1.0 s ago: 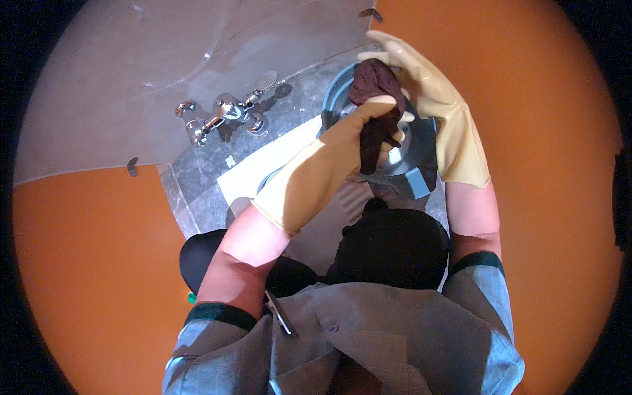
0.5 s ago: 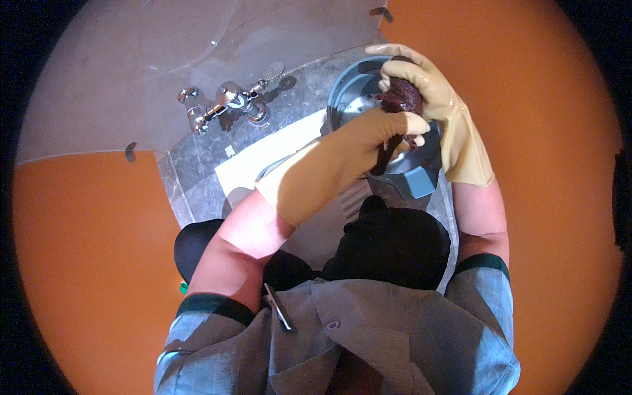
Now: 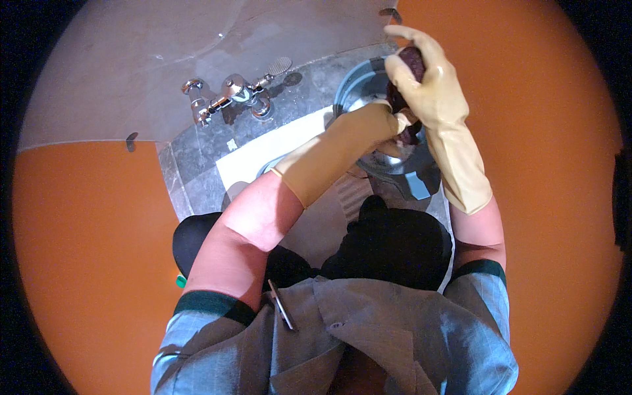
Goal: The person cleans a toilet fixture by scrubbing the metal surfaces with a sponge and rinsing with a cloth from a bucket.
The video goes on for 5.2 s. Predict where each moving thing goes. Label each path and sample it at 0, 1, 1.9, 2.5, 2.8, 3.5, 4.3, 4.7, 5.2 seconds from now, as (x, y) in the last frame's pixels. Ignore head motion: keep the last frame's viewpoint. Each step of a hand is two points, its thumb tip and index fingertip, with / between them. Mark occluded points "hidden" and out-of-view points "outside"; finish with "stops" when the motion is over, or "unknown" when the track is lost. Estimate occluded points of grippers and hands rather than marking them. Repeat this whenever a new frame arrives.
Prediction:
dark maroon cloth: (407, 89) (424, 100) (397, 120) (376, 125) (390, 101) (192, 88) (222, 103) (271, 98) (248, 92)
left hand: (414, 121)/(412, 116) (446, 102)/(442, 92) (432, 169)/(431, 166) (426, 164)/(430, 159) (395, 60)/(397, 67) (215, 152)/(211, 158) (210, 102)/(205, 103) (258, 117)/(268, 118) (255, 139)/(263, 128)
right hand: (394, 64)/(395, 36) (398, 92)/(395, 76) (381, 106)/(372, 116) (367, 110)/(366, 114) (392, 70)/(370, 69) (213, 98)/(197, 69) (233, 113)/(230, 105) (277, 95)/(284, 75) (248, 109)/(226, 96)

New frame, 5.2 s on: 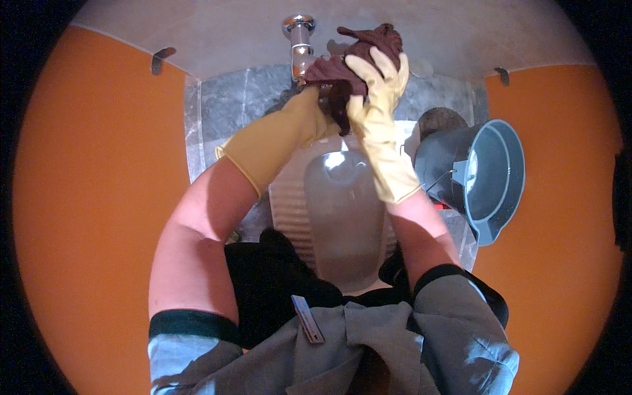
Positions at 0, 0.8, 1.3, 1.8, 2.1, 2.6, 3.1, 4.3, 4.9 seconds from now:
dark maroon cloth: (352, 67) (371, 99) (371, 91) (364, 86) (367, 92) (345, 96) (376, 134) (367, 99) (354, 116)
left hand: (320, 118)/(331, 109) (322, 97)/(326, 106) (348, 89)/(335, 92) (354, 71)/(343, 70) (355, 86)/(341, 88) (335, 104)/(330, 100) (371, 136)/(358, 133) (335, 107)/(333, 112) (345, 107)/(343, 109)
right hand: (360, 91)/(352, 63) (370, 112)/(385, 97) (369, 105)/(372, 99) (372, 94)/(372, 87) (387, 84)/(391, 85) (358, 96)/(364, 84) (391, 117)/(378, 122) (361, 106)/(365, 87) (362, 110)/(361, 106)

